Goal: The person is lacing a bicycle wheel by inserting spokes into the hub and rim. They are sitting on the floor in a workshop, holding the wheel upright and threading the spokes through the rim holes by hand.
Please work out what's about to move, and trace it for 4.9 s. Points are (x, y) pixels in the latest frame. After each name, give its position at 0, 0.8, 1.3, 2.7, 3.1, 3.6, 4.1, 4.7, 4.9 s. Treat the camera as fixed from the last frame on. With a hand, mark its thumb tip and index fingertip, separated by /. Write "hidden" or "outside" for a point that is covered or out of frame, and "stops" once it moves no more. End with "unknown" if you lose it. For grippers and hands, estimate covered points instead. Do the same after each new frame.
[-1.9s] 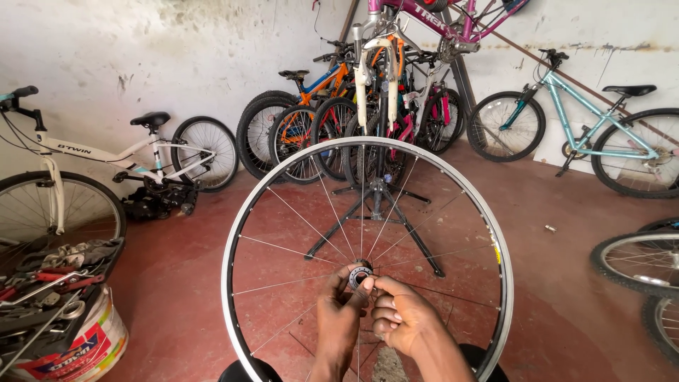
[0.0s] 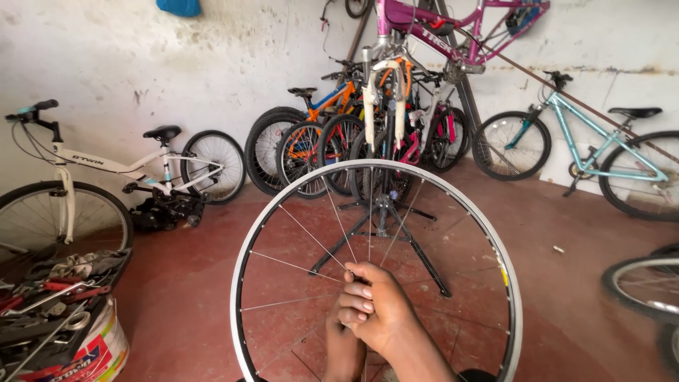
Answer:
silver-rimmed bicycle wheel without tire: (369, 300) (373, 298) (376, 294) (387, 289) (398, 301) (397, 311) (376, 338) (383, 350) (381, 353)
left hand: (366, 372)/(371, 369) (365, 304)/(367, 285) (353, 303)/(368, 294) (322, 217)/(308, 239) (329, 245)/(323, 272) (335, 253)/(331, 279) (321, 287)/(321, 314) (325, 298)/(319, 322) (318, 309)/(317, 335)
right hand: (354, 266)/(357, 276) (358, 272)/(365, 292) (359, 297)/(366, 290) (418, 333)/(416, 330) (442, 352)/(435, 345) outside outside outside outside

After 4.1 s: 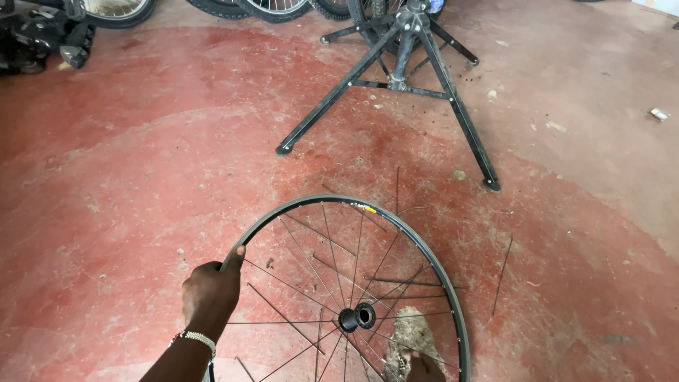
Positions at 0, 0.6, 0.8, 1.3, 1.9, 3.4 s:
silver-rimmed bicycle wheel without tire: (354, 318) (363, 324) (359, 327) (349, 331) (339, 326) (348, 363)
left hand: (266, 240)/(265, 282) (275, 253)/(267, 284) (265, 266)/(264, 302) (256, 273)/(256, 308) (251, 276)/(247, 309) (251, 320)/(251, 340)
right hand: (442, 343)/(433, 342) (386, 373)/(366, 343) (384, 375)/(378, 359) (376, 359)/(358, 335) (362, 350)/(343, 329) outside/(371, 373)

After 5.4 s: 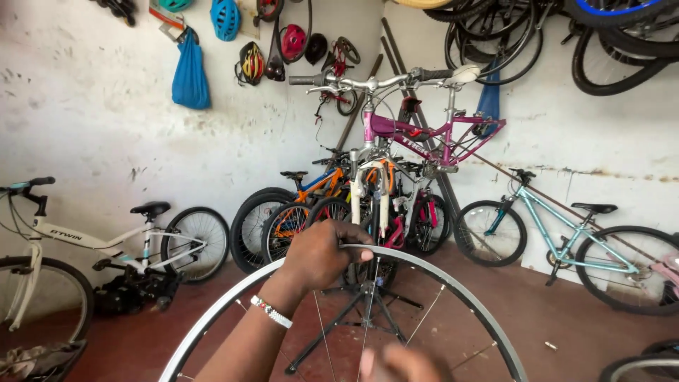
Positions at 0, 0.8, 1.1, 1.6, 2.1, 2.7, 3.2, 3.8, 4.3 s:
silver-rimmed bicycle wheel without tire: (348, 350) outside outside (376, 372) (380, 350) (402, 326) (410, 315) stops
thin metal spoke: hidden (378, 338) (384, 314) (404, 278) (410, 257) (437, 226) (450, 214) (449, 218) (448, 219)
left hand: (365, 260)/(366, 247) (392, 229)/(396, 219) (396, 215)/(409, 205) (417, 179)/(431, 166) (428, 149)/(441, 135) (480, 90)/(503, 73) (498, 62)/(522, 41) stops
right hand: (369, 366)/outside (406, 241)/(407, 237) (419, 225)/(412, 226) (442, 191)/(431, 188) (458, 161)/(438, 161) (511, 104)/(495, 108) (518, 78)/(514, 82) (534, 74)/(511, 75) (522, 79)/(519, 79)

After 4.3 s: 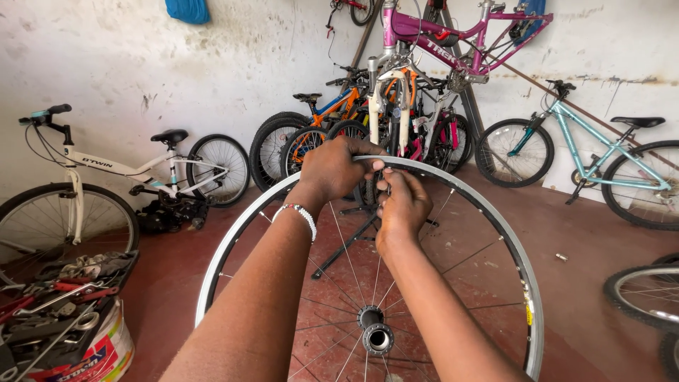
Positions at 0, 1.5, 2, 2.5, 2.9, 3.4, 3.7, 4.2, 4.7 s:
left hand: (375, 165)/(382, 154) (374, 167)/(379, 157) (366, 168)/(376, 159) (368, 168)/(375, 160) (369, 168)/(376, 160) (374, 170)/(379, 160) (372, 146)/(378, 148) (383, 159)/(394, 158) (380, 158)/(387, 155)
right hand: (390, 172)/(390, 172) (424, 203)/(375, 236) (387, 167)/(377, 175) (393, 162)/(386, 181) (394, 159)/(382, 171) (408, 151)/(395, 169) (400, 153)/(394, 160) (407, 161)/(398, 164) (404, 149)/(395, 177)

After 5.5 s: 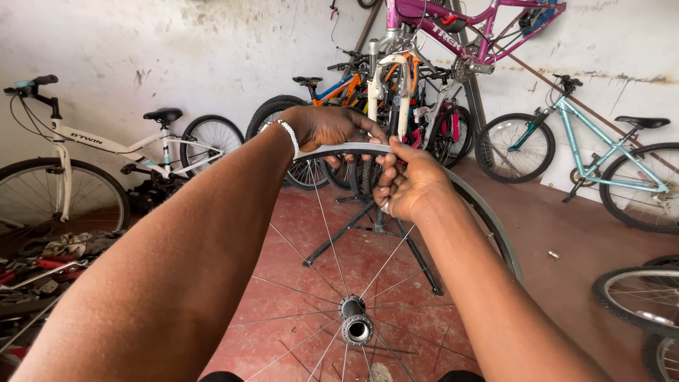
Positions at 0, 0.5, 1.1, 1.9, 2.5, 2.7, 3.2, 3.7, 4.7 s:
left hand: (373, 145)/(380, 145) (360, 133)/(360, 141) (359, 140)/(356, 153) (366, 143)/(360, 157) (367, 140)/(358, 154) (363, 140)/(355, 143) (358, 146)/(353, 150) (368, 143)/(354, 160) (363, 144)/(356, 148)
right hand: (396, 134)/(387, 157) (358, 275)/(373, 293) (356, 301)/(366, 310) (334, 368)/(299, 320) (355, 337)/(344, 331) (343, 290)/(336, 283) (356, 298)/(354, 293) (368, 297)/(360, 295) (368, 302)/(358, 299)

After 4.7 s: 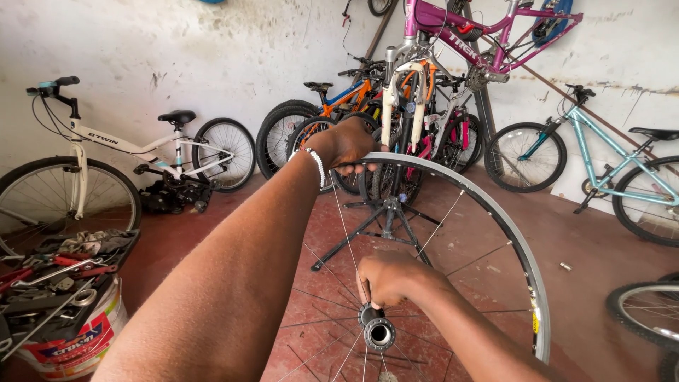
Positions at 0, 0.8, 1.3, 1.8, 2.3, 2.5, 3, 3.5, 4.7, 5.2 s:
thin metal spoke: hidden hidden hidden hidden (358, 248) (375, 243) (391, 245) (382, 248) stops
left hand: (381, 150)/(373, 154) (380, 149)/(372, 155) (365, 159)/(368, 170) (366, 149)/(367, 172) (365, 121)/(354, 133) (357, 141)/(361, 134) (428, 142)/(427, 139) (401, 154)/(409, 149) (386, 151)/(391, 147) (383, 150)/(391, 148)
right hand: (383, 310)/(372, 307) (382, 308)/(365, 296) (397, 176)/(371, 185) (390, 173)/(378, 174) (335, 183)/(333, 188) (359, 166)/(361, 160) (416, 155)/(422, 159) (408, 163)/(403, 161) (395, 165)/(390, 167) (392, 165)/(385, 161)

